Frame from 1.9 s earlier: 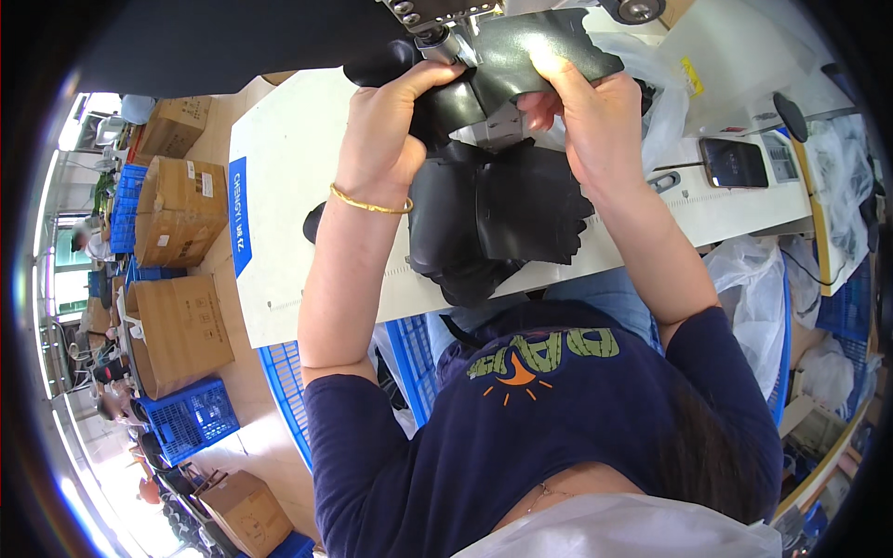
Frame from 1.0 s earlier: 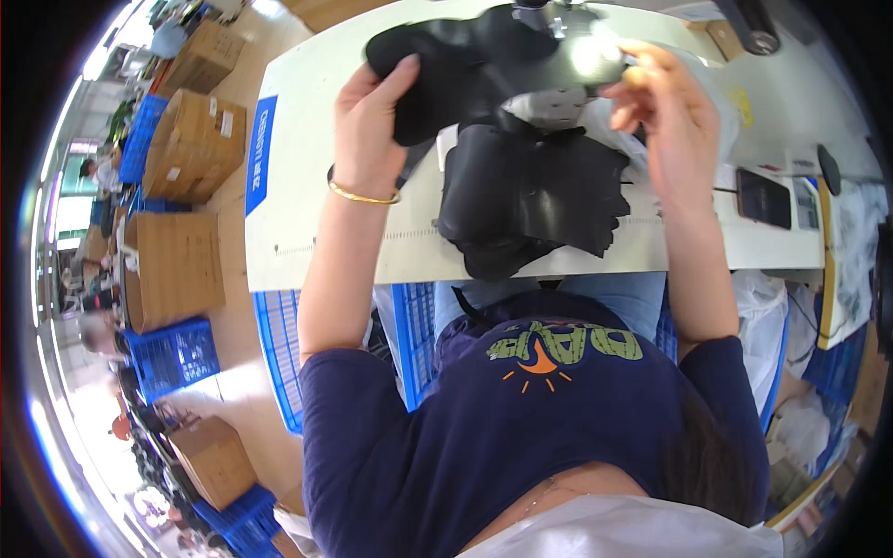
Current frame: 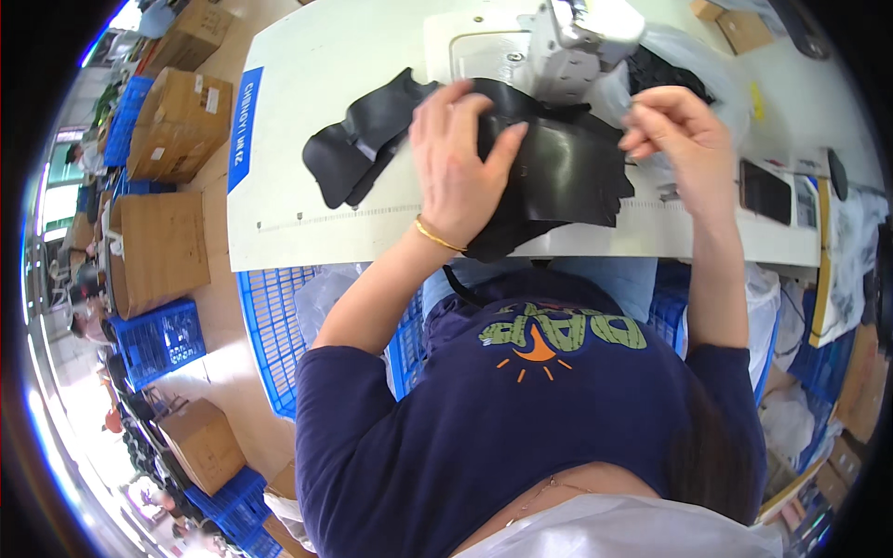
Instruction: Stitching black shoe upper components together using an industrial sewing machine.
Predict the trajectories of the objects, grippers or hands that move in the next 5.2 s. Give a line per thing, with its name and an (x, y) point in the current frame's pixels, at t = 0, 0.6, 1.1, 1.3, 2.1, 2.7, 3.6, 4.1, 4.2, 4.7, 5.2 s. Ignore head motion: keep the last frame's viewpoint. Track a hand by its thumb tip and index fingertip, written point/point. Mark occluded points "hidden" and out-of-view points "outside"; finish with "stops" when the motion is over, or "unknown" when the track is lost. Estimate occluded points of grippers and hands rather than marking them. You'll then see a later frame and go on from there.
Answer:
black leather shoe upper: (537, 165) (520, 165) (528, 164) (529, 166) (527, 155) (548, 158) (560, 151) (563, 153) (564, 154) (564, 150) (563, 129)
small black strip: hidden (539, 170) (553, 150) (540, 165) (534, 170) (557, 167) (567, 170) (570, 167) (569, 166) (568, 163) (566, 142)
left hand: (513, 128)/(489, 107) (473, 158)/(435, 133) (458, 142)/(443, 128) (463, 136)/(455, 125) (526, 173)/(520, 160) (542, 162)/(536, 130) (555, 173)/(547, 138) (547, 169)/(547, 133) (548, 166)/(549, 130) (547, 162)/(547, 124) (547, 141)/(546, 112)
right hand: (644, 111)/(633, 104) (559, 176)/(550, 170) (574, 153)/(569, 155) (560, 168)/(559, 173) (545, 172)/(556, 174) (571, 237)/(563, 219) (578, 178)/(581, 156) (600, 169)/(593, 152) (614, 164)/(603, 148) (622, 159)/(608, 139) (634, 147)/(622, 129)

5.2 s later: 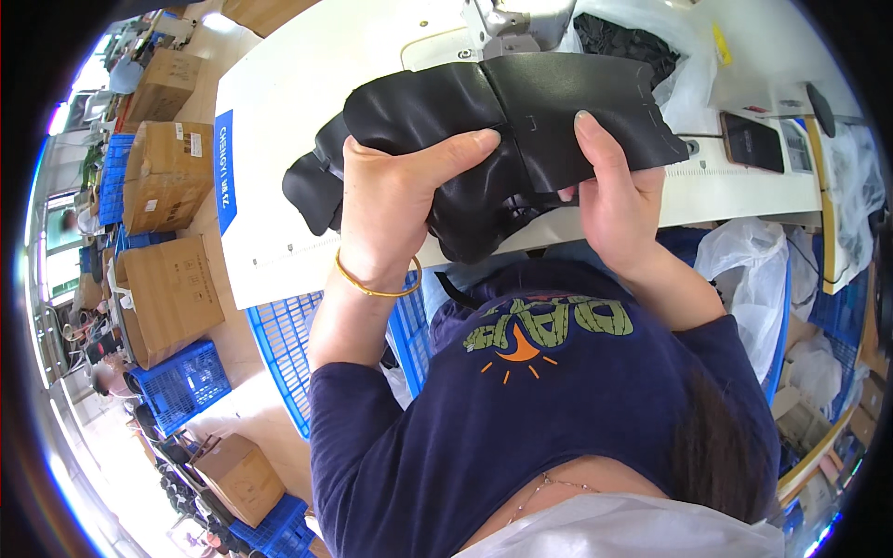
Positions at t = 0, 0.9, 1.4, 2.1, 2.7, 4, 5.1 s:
black leather shoe upper: (511, 123) (521, 5) (516, 1) (521, 17) (508, 141) (500, 137) outside
left hand: (490, 140)/(483, 111) (475, 4)/outside (463, 3)/outside (447, 41)/(458, 23) (484, 145)/(480, 115) (487, 143)/(475, 110) (468, 2)/outside
right hand: (583, 125)/(568, 109) outside/(563, 18) outside/(561, 29) (576, 21)/(561, 36) (538, 144)/(528, 123) (525, 145)/(523, 124) (576, 1)/(559, 12)

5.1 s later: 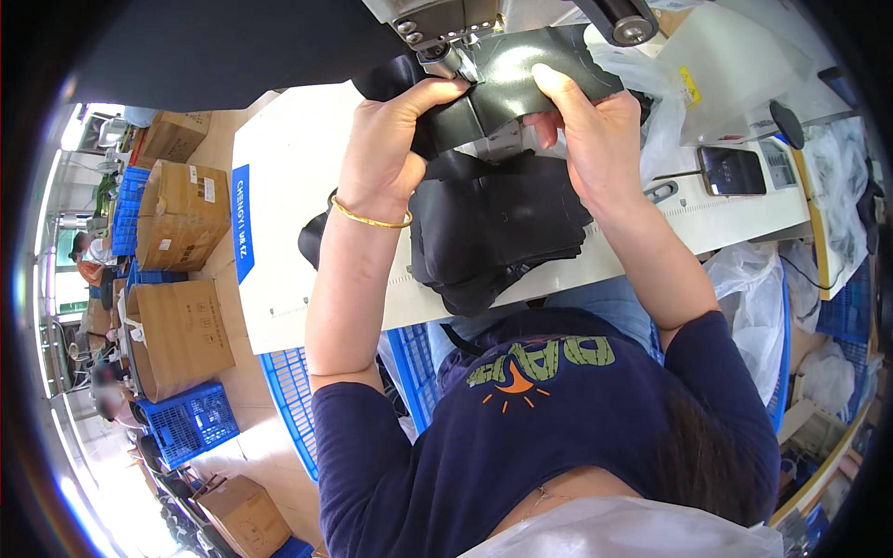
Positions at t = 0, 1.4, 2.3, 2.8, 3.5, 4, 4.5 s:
black leather shoe upper: (477, 91) (420, 109) (344, 224) stops
black leather shoe upper: (495, 216) (495, 216) (495, 216) (493, 221) (478, 233) (479, 210) (498, 213)
left hand: (453, 83)/(451, 71) (349, 137)/(349, 121) (466, 202)/(424, 182) (460, 209)/(430, 196) (439, 197)/(422, 187) (477, 219)/(478, 213) (482, 226)/(469, 197)
right hand: (543, 74)/(530, 86) (583, 82)/(562, 70) (602, 91)/(595, 87) (517, 227)/(505, 226) (513, 218)/(506, 216) (500, 215)/(500, 214) (525, 283)/(520, 267)

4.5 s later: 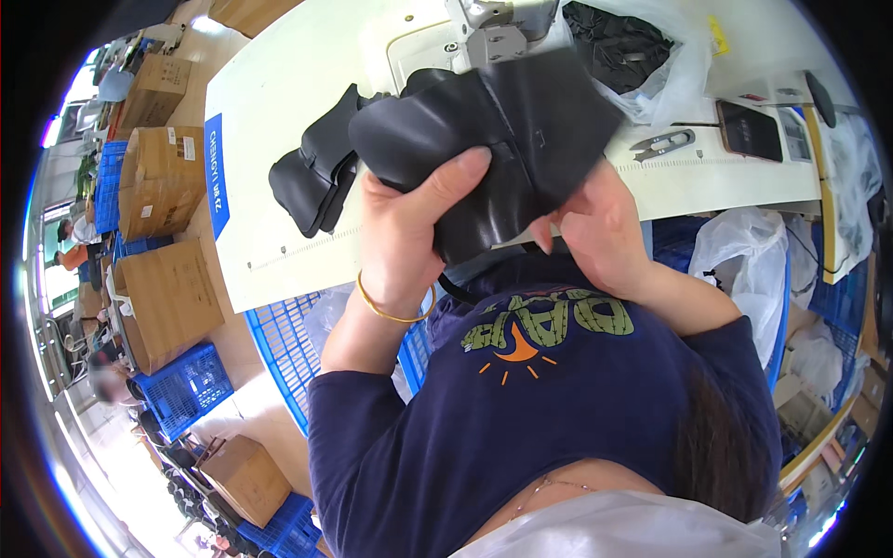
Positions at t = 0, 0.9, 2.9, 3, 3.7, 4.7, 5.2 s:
black leather shoe upper: (500, 139) (505, 132) outside outside outside (491, 112) (482, 119)
small black strip: (502, 149) (509, 148) hidden hidden hidden (501, 125) (494, 128)
left hand: (479, 154)/(463, 121) (493, 156)/(480, 130) outside outside outside (477, 129)/(463, 90) (479, 142)/(467, 101)
right hand: (530, 225)/(523, 205) (526, 159)/(517, 127) outside/(533, 24) outside/(548, 40) outside/(557, 20) (532, 119)/(524, 106) (526, 124)/(518, 107)

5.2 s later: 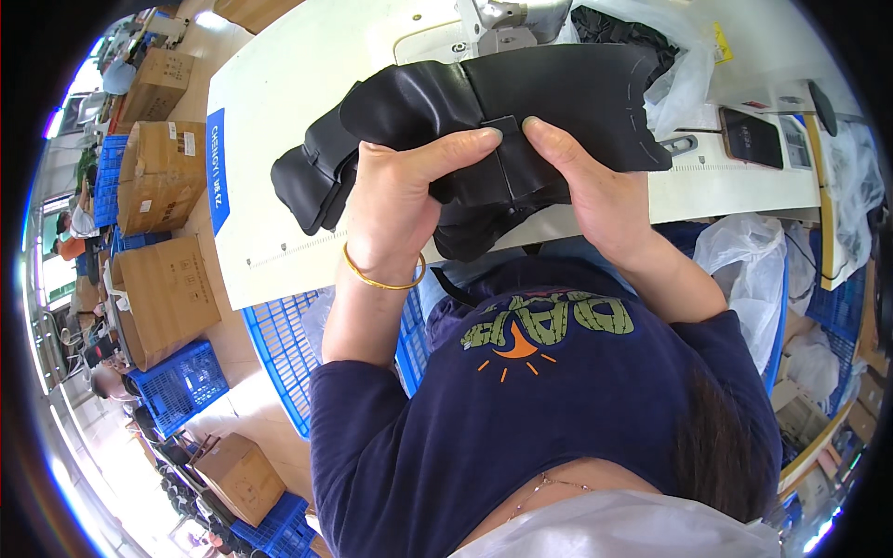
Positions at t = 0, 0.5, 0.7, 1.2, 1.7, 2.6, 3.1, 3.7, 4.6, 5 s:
black leather shoe upper: (495, 119) (496, 111) (499, 114) (480, 68) outside outside outside outside (315, 161) (315, 161)
black leather shoe upper: (477, 223) (477, 223) (477, 223) (477, 223) (477, 223) (477, 223) (477, 223) (477, 223) (477, 223) (493, 158)
small black strip: (505, 128) (507, 119) (507, 120) (490, 78) hidden hidden hidden hidden hidden hidden
left hand: (490, 142)/(479, 100) (478, 121)/(464, 86) (493, 134)/(479, 92) (472, 86)/(468, 57) outside outside outside (377, 6)/outside (479, 131)/(420, 95) (471, 142)/(420, 119)
right hand: (538, 126)/(529, 108) (528, 133)/(527, 98) (531, 136)/(528, 103) (595, 63)/(574, 61) outside outside outside outside (627, 44)/(627, 35) (613, 72)/(600, 62)

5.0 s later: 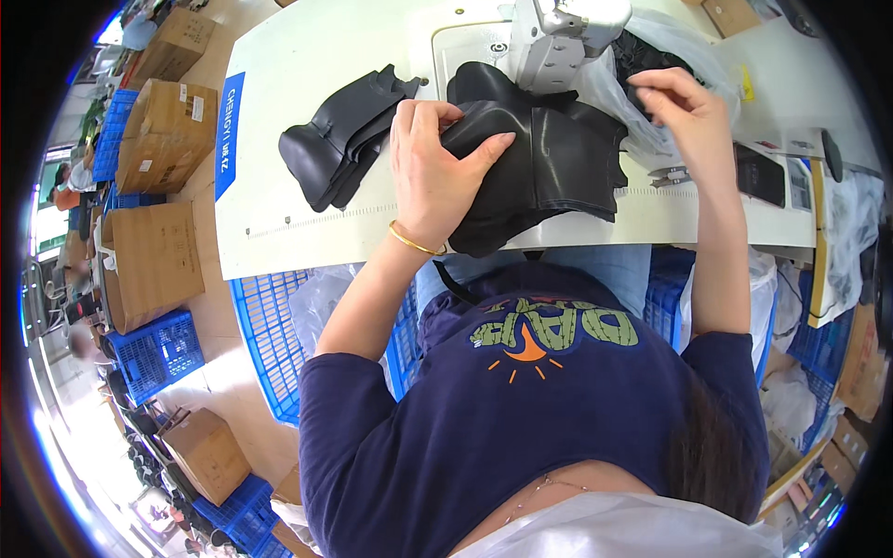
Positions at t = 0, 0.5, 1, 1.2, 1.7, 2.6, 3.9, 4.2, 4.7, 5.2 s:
black leather shoe upper: (534, 156) (524, 154) (523, 149) (523, 141) (520, 138) (562, 137) (572, 64) (574, 16) stops
small black strip: (635, 92) (527, 152) (528, 158) (528, 161) (537, 158) (558, 152) (556, 75) hidden hidden hidden
left hand: (500, 140)/(454, 110) (495, 126)/(467, 116) (509, 143)/(510, 150) (520, 162)/(513, 159) (515, 133)/(507, 112) (535, 150)/(528, 120) (542, 75)/(536, 52) (533, 11)/outside outside outside
right hand: (644, 96)/(633, 84) (550, 159)/(539, 153) (540, 161)/(544, 167) (544, 169)/(548, 169) (568, 231)/(593, 224) (574, 163)/(575, 141) (635, 75)/(636, 59) (633, 7)/(622, 24) (635, 2)/(622, 9) (628, 2)/(622, 4)

